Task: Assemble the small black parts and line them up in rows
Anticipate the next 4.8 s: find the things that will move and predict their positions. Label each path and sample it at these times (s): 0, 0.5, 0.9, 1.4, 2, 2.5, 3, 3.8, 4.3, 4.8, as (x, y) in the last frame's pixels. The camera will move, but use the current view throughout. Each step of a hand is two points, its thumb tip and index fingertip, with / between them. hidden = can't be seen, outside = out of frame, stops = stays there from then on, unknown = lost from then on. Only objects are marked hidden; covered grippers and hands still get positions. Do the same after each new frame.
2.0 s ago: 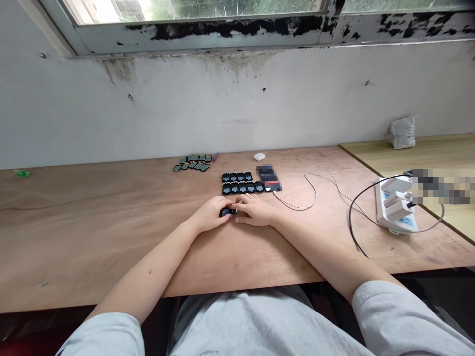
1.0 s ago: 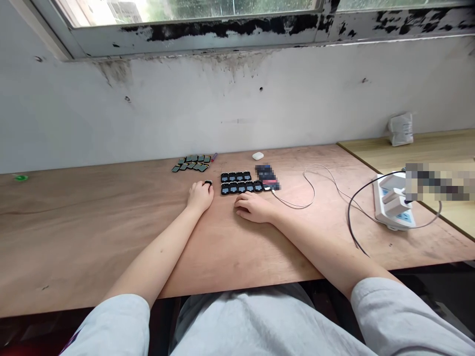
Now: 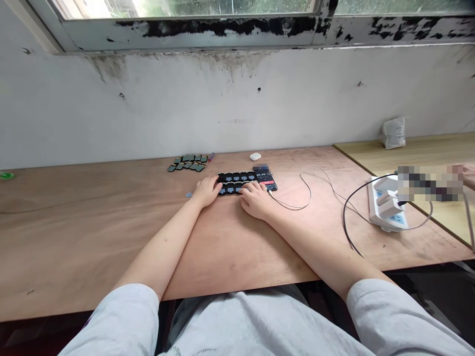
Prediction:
small black plastic shell: (255, 184) (242, 198) (230, 212) (213, 201) (199, 186) (191, 186) (209, 189) (218, 190) (220, 191) (222, 190)
left hand: (220, 183)/(219, 176) (214, 202)/(216, 193) (220, 204)/(223, 201) (217, 202)/(218, 197) (199, 188)/(200, 190) (186, 182)/(188, 187) (212, 192)/(211, 193) (219, 196)/(217, 188) (217, 198)/(219, 191) (220, 196)/(221, 190)
right hand: (242, 198)/(239, 194) (243, 196)/(248, 190) (229, 220)/(228, 214) (233, 218)/(225, 206) (234, 217)/(228, 211) (233, 216)/(229, 211) (233, 216)/(229, 212) (233, 216)/(229, 212) (234, 211)/(233, 208) (240, 190)/(243, 180)

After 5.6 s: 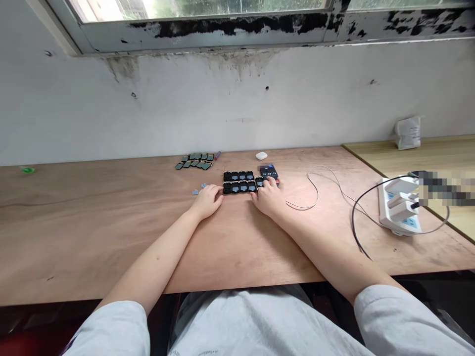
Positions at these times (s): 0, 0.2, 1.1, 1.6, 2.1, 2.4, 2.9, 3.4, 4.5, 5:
small black plastic shell: (260, 181) (260, 182) (239, 207) (233, 206) (199, 183) (197, 181) (193, 183) (190, 184) (198, 182) (216, 184)
left hand: (221, 196)/(224, 190) (221, 197)/(224, 191) (221, 197)/(225, 191) (234, 207)/(238, 202) (196, 183)/(197, 181) (194, 182)/(194, 182) (193, 181)/(190, 183) (197, 183)/(188, 183) (202, 181)/(195, 183) (216, 186)/(218, 185)
right hand: (252, 193)/(257, 193) (250, 193)/(256, 193) (240, 213)/(241, 211) (241, 207)/(233, 204) (244, 206)/(239, 206) stops

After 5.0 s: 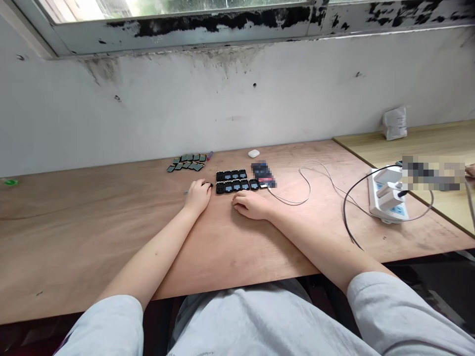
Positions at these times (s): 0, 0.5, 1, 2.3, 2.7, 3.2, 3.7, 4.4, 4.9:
small black plastic shell: (209, 185) (212, 175) (218, 176) stops
small black plastic shell: (254, 184) (254, 184) (254, 184) (226, 208) (199, 182) (198, 184) (213, 190) (219, 188) (220, 188)
left hand: (209, 187)/(211, 186) (216, 177)/(214, 178) (219, 180)/(218, 178) (231, 211)/(233, 204) (196, 184)/(198, 185) (199, 188)/(200, 186) (213, 193)/(216, 188) stops
right hand: (237, 206)/(233, 208) (236, 206)/(234, 208) (238, 199)/(236, 201) (236, 210)/(228, 207) (238, 207)/(229, 202) (237, 207)/(231, 207) (237, 208)/(230, 207) (243, 187)/(248, 182) (241, 190)/(246, 182)

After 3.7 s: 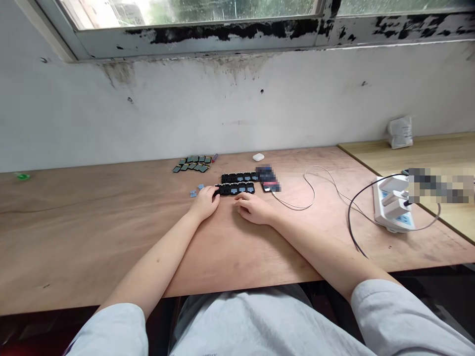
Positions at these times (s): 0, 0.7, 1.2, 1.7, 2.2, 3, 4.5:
small black plastic shell: (255, 176) (255, 176) (255, 178) (257, 184) (233, 207) (213, 189) (224, 177)
left hand: (218, 195)/(220, 189) (220, 198)/(225, 191) (218, 196)/(221, 192) (216, 196)/(220, 192) (217, 202)/(228, 198) (212, 193)/(215, 188) (225, 179)/(225, 182)
right hand: (241, 210)/(234, 208) (248, 189)/(252, 184) (245, 192)/(251, 185) (250, 192)/(254, 193) (237, 216)/(231, 211) (240, 205)/(234, 198) (242, 205)/(238, 207)

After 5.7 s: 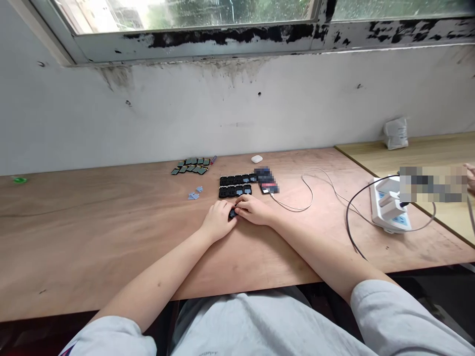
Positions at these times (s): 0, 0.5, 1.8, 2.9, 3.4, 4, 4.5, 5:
small black plastic shell: (253, 178) (253, 178) (253, 178) (246, 188) (232, 209) (193, 189) (208, 180) (221, 180)
small black plastic shell: (232, 212) (199, 187) (222, 194) stops
left hand: (236, 217)/(236, 211) (194, 186)/(196, 186) (221, 203)/(225, 192) (219, 202)/(224, 199) (234, 215)/(235, 205) (188, 187)/(191, 188) (208, 184)/(208, 184) (222, 178)/(221, 184)
right hand: (235, 210)/(235, 214) (238, 211)/(233, 205) (243, 193)/(247, 182) (241, 205)/(243, 208) (239, 212)/(234, 208) (242, 205)/(238, 205) (242, 206)/(239, 207) (250, 194)/(249, 191)

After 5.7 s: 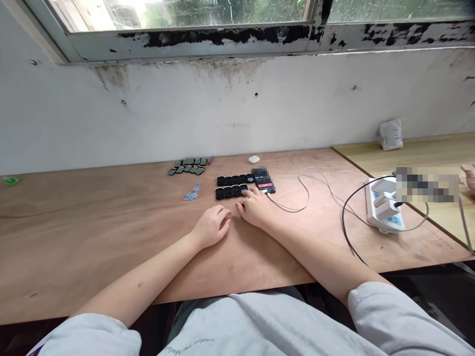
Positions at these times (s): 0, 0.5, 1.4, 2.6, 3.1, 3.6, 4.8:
small black plastic shell: (252, 188) (225, 213) (207, 194) (220, 194) stops
left hand: (229, 221)/(232, 216) (225, 214)/(228, 210) (206, 198)/(208, 198) (222, 199)/(224, 194) (222, 199)/(224, 193) (219, 199)/(222, 194) (218, 200)/(221, 198)
right hand: (237, 205)/(241, 207) (232, 215)/(227, 209) (234, 214)/(229, 213) (241, 201)/(239, 200) (241, 194)/(245, 182) (244, 195)/(248, 191) (242, 208)/(232, 205)

